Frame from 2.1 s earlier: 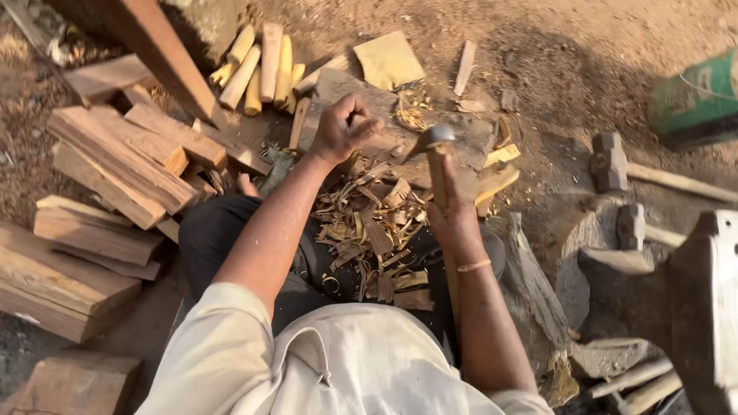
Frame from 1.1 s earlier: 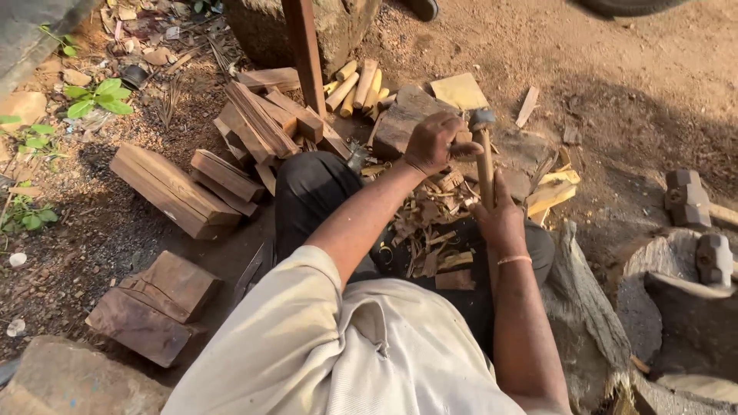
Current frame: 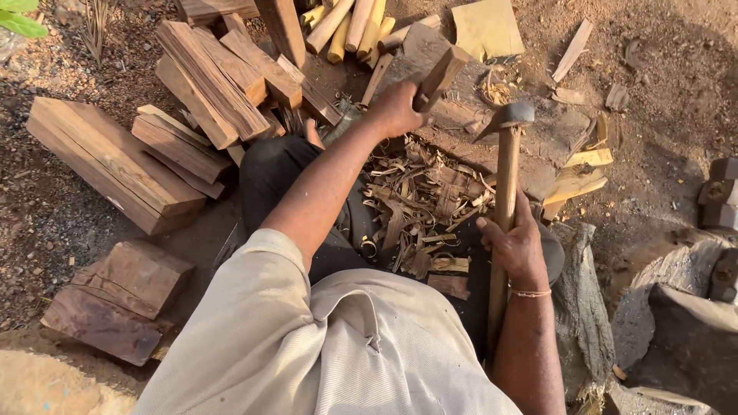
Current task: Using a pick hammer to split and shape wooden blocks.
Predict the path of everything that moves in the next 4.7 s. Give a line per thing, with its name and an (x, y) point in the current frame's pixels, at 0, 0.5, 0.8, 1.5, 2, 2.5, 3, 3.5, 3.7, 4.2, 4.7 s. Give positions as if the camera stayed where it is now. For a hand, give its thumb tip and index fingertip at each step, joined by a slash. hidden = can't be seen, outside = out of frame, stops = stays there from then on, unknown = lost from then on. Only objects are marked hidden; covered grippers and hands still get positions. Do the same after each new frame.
pick hammer (adze) with wooden handle: (506, 184) (510, 192) (507, 189) (549, 134) (589, 120) (637, 138) (624, 128) (616, 126) (489, 144) (551, 129) (570, 130)
short squared brown wooden block: (439, 78) (434, 89) (431, 91) (431, 102) (427, 106) (428, 108) (433, 110) (432, 108) stops
left hand: (435, 121)/(429, 86) (438, 96)/(436, 59) (439, 61)/(455, 43) (439, 57)/(447, 70) (438, 66)/(445, 76) (438, 71)/(444, 77) (443, 70)/(447, 78) (442, 68)/(446, 76) stops
right hand: (479, 221)/(508, 179) (480, 228)/(515, 183) (484, 212)/(530, 161) (509, 175)/(574, 101) (538, 165)/(624, 110) (572, 176)/(662, 122) (537, 175)/(612, 93) (534, 177)/(612, 98) (478, 179)/(485, 115) (510, 174)/(554, 120) (524, 180)/(607, 115)

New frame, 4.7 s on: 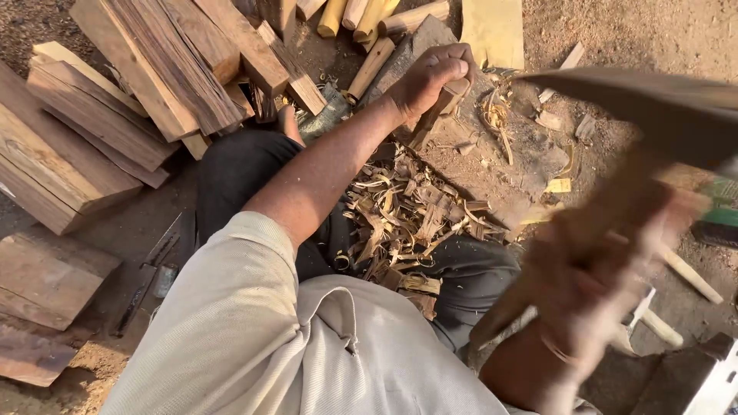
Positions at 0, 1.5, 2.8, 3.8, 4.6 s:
pick hammer (adze) with wooden handle: (611, 207) (479, 204) (476, 206) (488, 184) (472, 202)
short squared brown wooden block: (439, 112) (444, 99) (441, 89) (436, 101) (432, 93)
left hand: (466, 70)/(468, 83) (459, 47)/(472, 59) (456, 51)/(465, 65) (462, 66)/(463, 78) (454, 54)/(459, 72)
right hand: (544, 242)/(656, 206) (465, 222)/(497, 175) (457, 219)/(501, 168) (472, 213)/(510, 157) (460, 220)/(490, 170)

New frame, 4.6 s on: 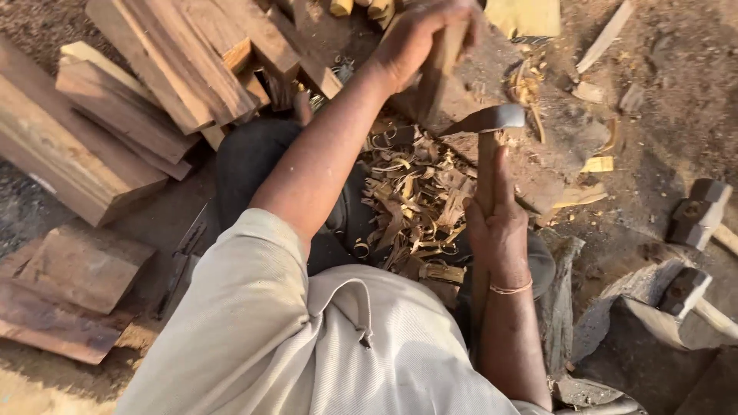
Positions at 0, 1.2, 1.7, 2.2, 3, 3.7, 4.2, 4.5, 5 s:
pick hammer (adze) with wooden handle: (487, 184) (499, 192) (503, 195) (505, 191) (513, 162) (605, 172) (538, 165) (699, 218) (699, 219)
short squared brown wooden block: (441, 69) (471, 77) (456, 66) (442, 64) (447, 87) (452, 94) (451, 93) (450, 100) (456, 100)
left hand: (463, 25)/(469, 45) (456, 84)/(471, 16) (483, 48)/outside outside/(482, 5) (474, 46)/(480, 60) (481, 60)/(485, 70) (476, 46)/(486, 69) (478, 60)/(483, 71) (480, 61)/(483, 71)
right hand: (475, 204)/(506, 149) (477, 206)/(528, 155) (475, 206)/(529, 156) (478, 202)/(533, 155) (491, 185)/(550, 123) (549, 199)/(658, 137) (503, 183)/(571, 119) (583, 237)/(732, 195) (614, 253)/outside

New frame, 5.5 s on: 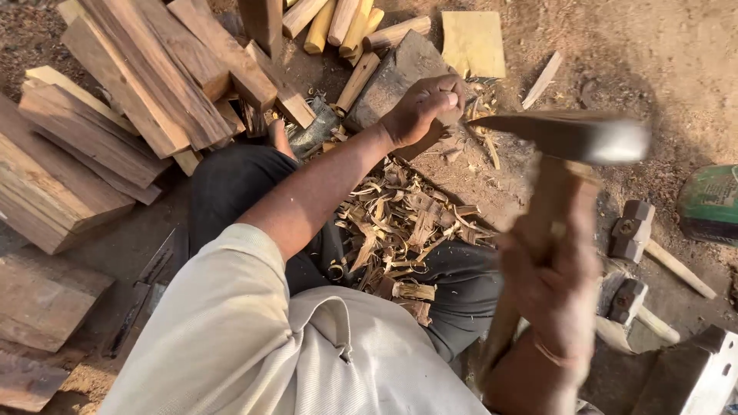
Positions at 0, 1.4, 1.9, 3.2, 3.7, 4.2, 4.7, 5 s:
pick hammer (adze) with wooden handle: (547, 219) (479, 198) (599, 223) (484, 191) (548, 200) (522, 212) (474, 203) (496, 202)
short squared brown wooden block: (430, 134) (429, 120) (428, 133) (426, 126) (431, 130) (426, 124) (430, 119) (430, 125)
left hand: (454, 98)/(455, 111) (448, 68)/(455, 83) (454, 96)/(454, 103) (452, 89)/(452, 100) (455, 100)/(454, 107) (450, 85)/(455, 93) (446, 72)/(457, 88) (451, 86)/(455, 97)
right hand: (510, 238)/(570, 176) (462, 211)/(501, 155) (541, 242)/(641, 194) (466, 208)/(506, 151) (514, 226)/(585, 177) (496, 235)/(547, 183) (465, 227)/(500, 167) (476, 220)/(520, 165)

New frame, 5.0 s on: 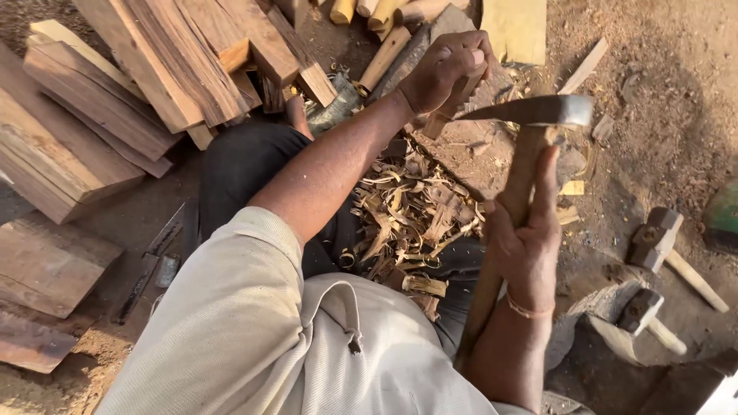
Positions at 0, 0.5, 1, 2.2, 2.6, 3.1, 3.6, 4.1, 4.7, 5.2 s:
pick hammer (adze) with wooden handle: (519, 190) (498, 180) (494, 178) (554, 194) (471, 190) (487, 193) (500, 182) (499, 204) (490, 209) (486, 230)
short squared brown wooden block: (452, 101) (449, 87) (453, 89) (442, 88) (453, 94) (460, 74) (457, 88) (497, 72) (466, 87) (457, 80)
left hand: (480, 58)/(482, 71) (466, 45)/(474, 63) (465, 45)/(475, 65) (463, 41)/(475, 60) (464, 44)/(472, 62) (491, 32)/(479, 41) (482, 55)/(476, 62) (489, 64)/(508, 43) (490, 53)/(506, 45) (468, 28)/(493, 45)
right hand: (494, 208)/(551, 152) (491, 210)/(543, 147) (475, 203)/(515, 141) (511, 226)/(567, 169) (459, 210)/(488, 150) (464, 203)/(510, 154) (462, 193)/(515, 142) (463, 209)/(515, 159) (455, 211)/(509, 164) (627, 297)/(692, 249)

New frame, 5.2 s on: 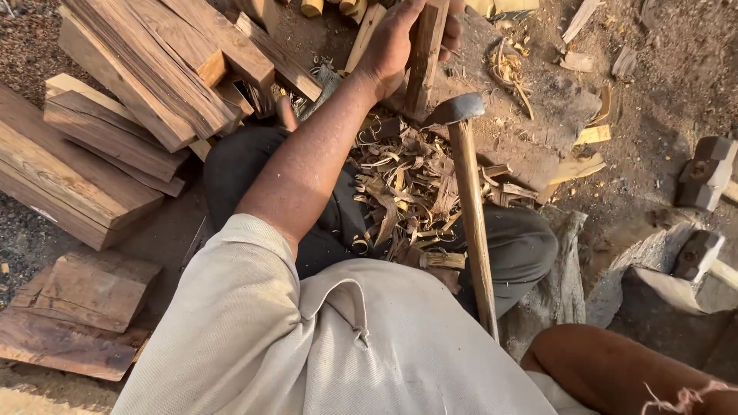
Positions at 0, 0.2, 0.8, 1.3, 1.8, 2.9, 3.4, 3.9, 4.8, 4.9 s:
pick hammer (adze) with wooden handle: (469, 196) (469, 196) (608, 148) (647, 165) (491, 141) (522, 133) (573, 123) (484, 156) (495, 146) (482, 144)
short squared brown wooden block: (424, 58) (430, 67) (427, 66) (426, 68) (435, 68) (425, 65) (417, 57) (425, 51) stops
left hand: (418, 4)/(454, 13) (433, 10)/(460, 24) (443, 7)/(450, 32) (446, 13)/(446, 37) (452, 13)/(456, 35) (448, 10)/(446, 30) outside/(437, 20) outside/(442, 2) outside/(445, 8) outside/(448, 11)
right hand: (616, 237)/(682, 173) (512, 259)/(560, 177) (513, 205)/(576, 133) (550, 191)/(658, 118) (482, 182)/(503, 112) (494, 183)/(531, 119) (531, 181)/(606, 116) (470, 191)/(501, 129) (472, 179)/(519, 117) (471, 181)/(502, 115)

